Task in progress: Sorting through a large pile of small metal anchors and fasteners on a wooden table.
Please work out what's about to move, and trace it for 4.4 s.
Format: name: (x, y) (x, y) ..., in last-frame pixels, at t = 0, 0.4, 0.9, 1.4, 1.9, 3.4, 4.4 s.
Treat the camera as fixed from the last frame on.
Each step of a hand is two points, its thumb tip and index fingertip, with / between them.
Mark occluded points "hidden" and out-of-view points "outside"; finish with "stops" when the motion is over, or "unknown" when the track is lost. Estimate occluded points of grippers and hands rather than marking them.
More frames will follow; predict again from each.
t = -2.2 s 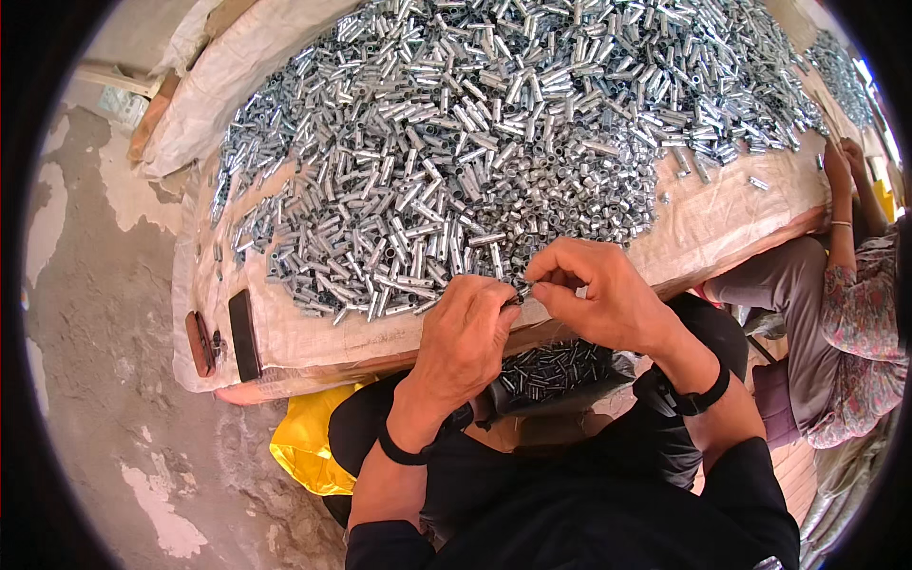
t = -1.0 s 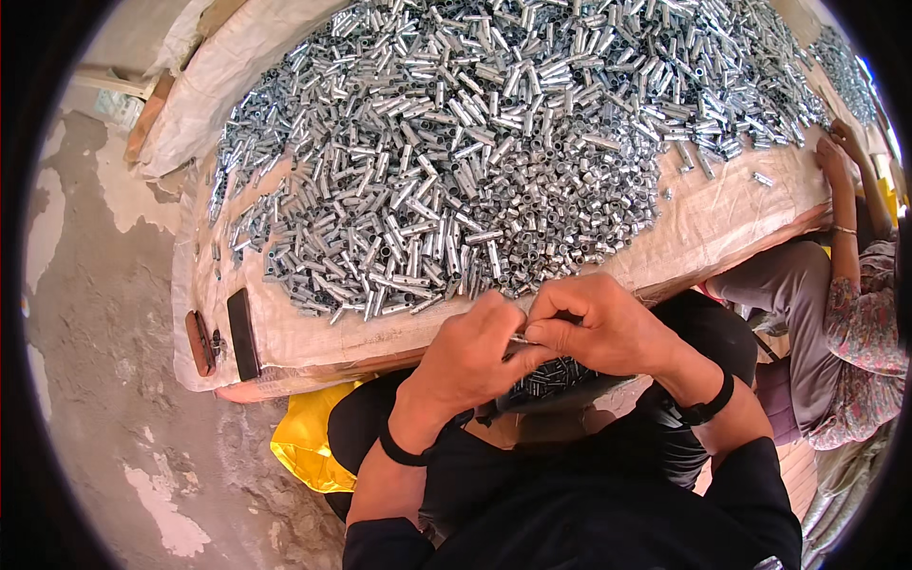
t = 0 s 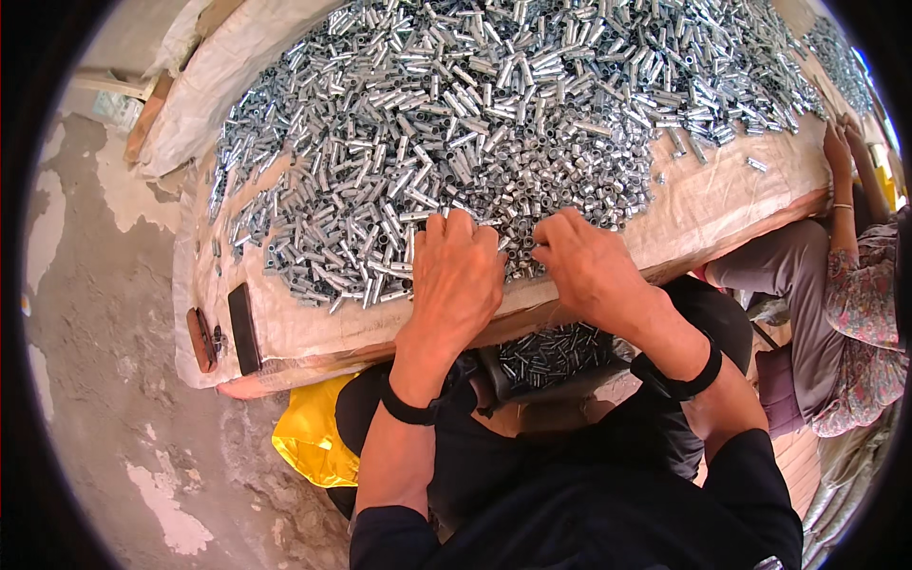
silver metal anchor: hidden hidden (516, 273) (516, 286) (551, 364) hidden hidden
silver metal anchor: hidden hidden hidden hidden hidden (512, 277) (539, 329)
left hand: (494, 257)/(488, 244) (509, 267)/(508, 253) (505, 281)/(514, 262) (519, 300)/(518, 278) (554, 363)/(539, 353) (502, 287)/(504, 267) (540, 335)/(528, 322)
right hand: (548, 259)/(546, 242) (548, 255)/(559, 246) (541, 271)/(543, 264) (534, 288)/(538, 283) (550, 262)/(563, 263) (537, 272)/(520, 263) (545, 311)/(557, 313)

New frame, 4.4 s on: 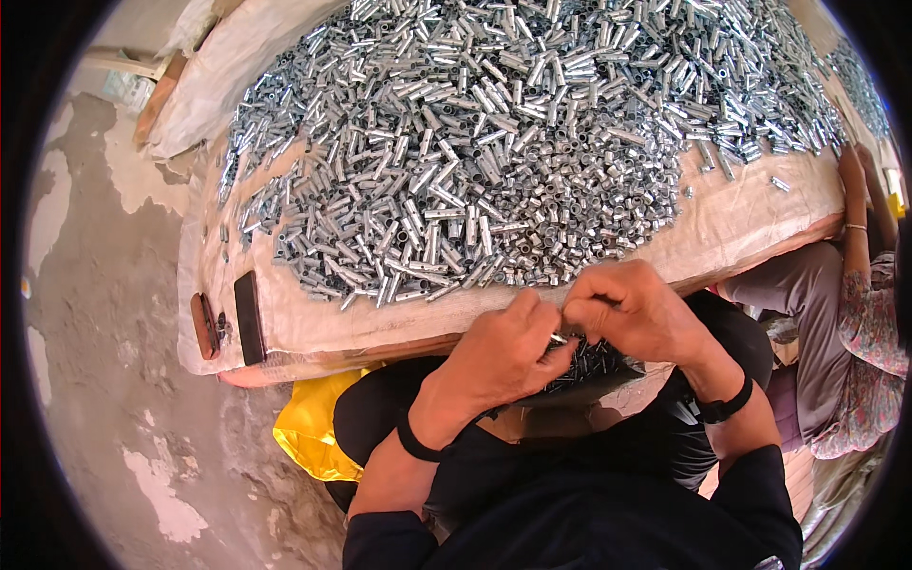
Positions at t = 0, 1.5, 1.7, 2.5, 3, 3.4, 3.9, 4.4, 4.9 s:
silver metal anchor: hidden (526, 296) (533, 294) (546, 303) hidden hidden hidden hidden hidden
silver metal anchor: hidden hidden hidden hidden hidden hidden hidden (494, 275) (533, 287)
left hand: (559, 344)/(549, 330) (520, 307)/(517, 293) (526, 305)/(523, 292) (536, 310)/(538, 293) (570, 349)/(548, 350) (523, 312)/(517, 290) (508, 293)/(509, 276) (500, 266)/(490, 259) (516, 274)/(516, 280)
right hand: (568, 321)/(579, 323) (546, 303)/(549, 291) (549, 300)/(552, 287) (562, 301)/(565, 301) (589, 263)/(594, 267) (560, 292)/(567, 282) (558, 303)/(550, 287) (547, 302)/(552, 287) (549, 300)/(552, 287)

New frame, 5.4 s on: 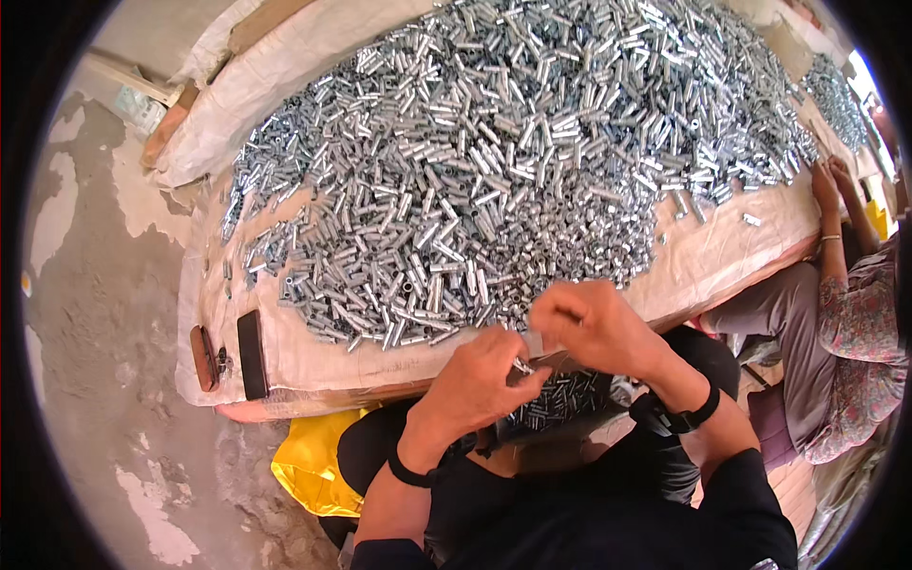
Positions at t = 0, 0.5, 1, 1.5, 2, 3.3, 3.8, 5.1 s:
left hand: (541, 373)/(521, 356) (534, 381)/(514, 370) (543, 393)/(527, 377) (539, 362)/(528, 348) (538, 277)/(524, 264) (514, 339)/(517, 326) (528, 352)/(532, 335) (531, 343)/(543, 327)
right hand: (541, 322)/(541, 323) (489, 214)/(489, 193) (507, 292)/(481, 268) (576, 287)/(570, 282) (571, 324)/(571, 316) (566, 336)/(563, 324) (557, 338)/(562, 331) (561, 338)/(568, 335)

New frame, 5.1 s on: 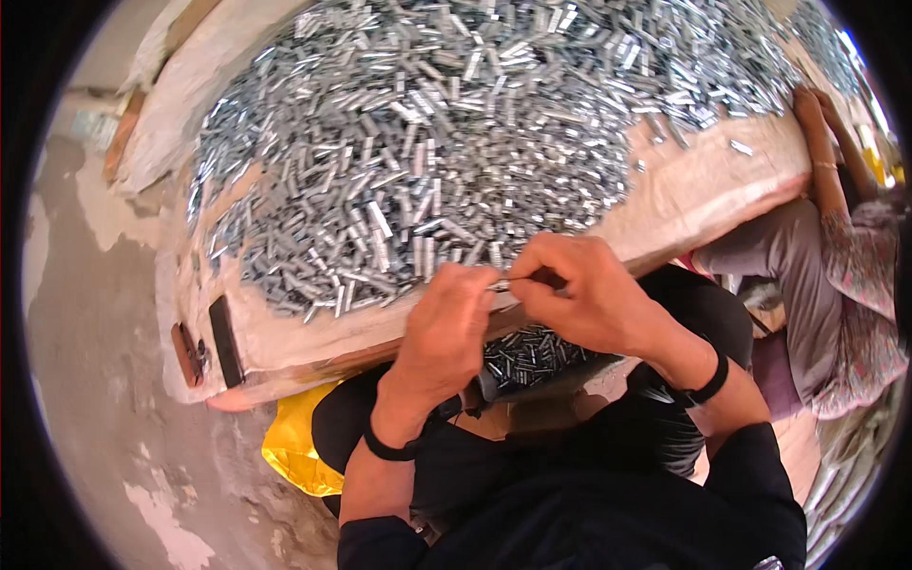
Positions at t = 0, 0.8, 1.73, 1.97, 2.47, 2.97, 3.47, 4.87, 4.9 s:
silver metal anchor: (499, 286) (509, 355) (484, 362) (518, 372) hidden hidden hidden hidden hidden
left hand: (489, 292)/(500, 273) (511, 347)/(469, 340) (491, 374)/(479, 363) (520, 385)/(515, 373) (508, 360)/(487, 343) (477, 259)/(461, 245) (455, 274)/(445, 238) (488, 284)/(491, 276) (490, 285)/(491, 277)
right hand: (522, 284)/(530, 280) (548, 410)/(541, 405) (490, 447)/(486, 435) (501, 465)/(497, 452) (559, 268)/(566, 263) (536, 245)/(527, 230) (519, 255)/(520, 240) (512, 294)/(517, 285) (512, 294)/(518, 286)

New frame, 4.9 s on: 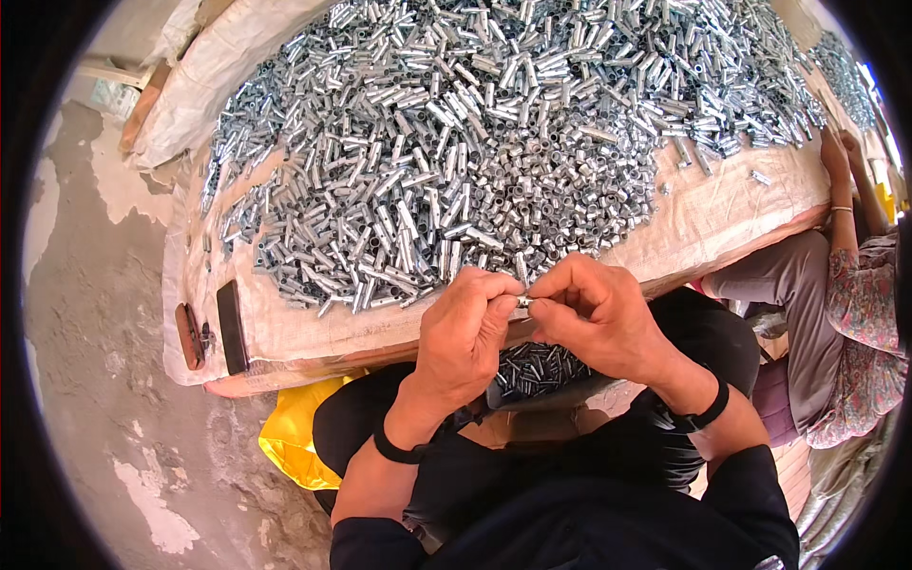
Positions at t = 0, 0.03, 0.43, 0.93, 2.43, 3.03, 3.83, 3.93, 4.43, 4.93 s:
silver metal anchor: (520, 302) (520, 302) (517, 328) hidden hidden hidden hidden hidden hidden hidden
left hand: (511, 296)/(513, 288) (513, 298)/(514, 289) (549, 345)/(524, 313) (549, 341)/(530, 318) (518, 310)/(519, 291) (521, 307)/(519, 289) (544, 363)/(539, 352) (549, 368)/(545, 349) (474, 265)/(480, 242) (463, 316)/(464, 304)
right hand: (533, 308)/(538, 300) (533, 309)/(538, 301) (542, 324)/(546, 321) (562, 272)/(573, 264) (549, 289)/(551, 283) (547, 293)/(548, 291) (551, 267)/(563, 265) (546, 272)/(554, 264) (548, 284)/(541, 266) (559, 294)/(554, 275)

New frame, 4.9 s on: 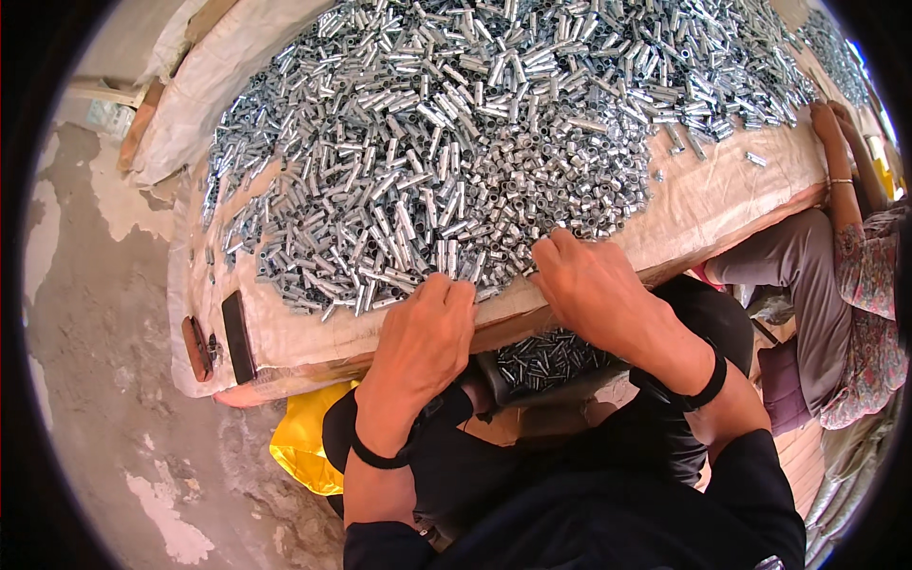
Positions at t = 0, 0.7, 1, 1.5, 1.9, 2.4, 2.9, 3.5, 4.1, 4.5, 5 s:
silver metal anchor: (486, 294) (493, 292) (498, 293) (509, 301) (506, 301) (512, 300) (510, 301) (537, 357) hidden hidden hidden
silver metal anchor: hidden hidden hidden hidden hidden hidden hidden hidden hidden (499, 261) (472, 254)
short metal sleeve: hidden hidden hidden hidden hidden hidden hidden hidden hidden (532, 254) (522, 270)
left hand: (465, 312)/(465, 300) (480, 310)/(478, 293) (484, 309)/(481, 292) (502, 316)/(502, 297) (499, 313)/(500, 296) (504, 315)/(502, 297) (507, 310)/(507, 290) (543, 360)/(528, 345) (487, 275)/(476, 252) (503, 271)/(497, 257) (480, 256)/(474, 224)
right hand: (561, 286)/(554, 267) (565, 285)/(556, 272) (571, 289)/(562, 275) (526, 311)/(526, 298) (529, 306)/(540, 293) (532, 303)/(537, 295) (527, 304)/(535, 301) (541, 284)/(548, 288) (531, 279)/(531, 267) (542, 262)/(544, 250) (527, 278)/(534, 269)

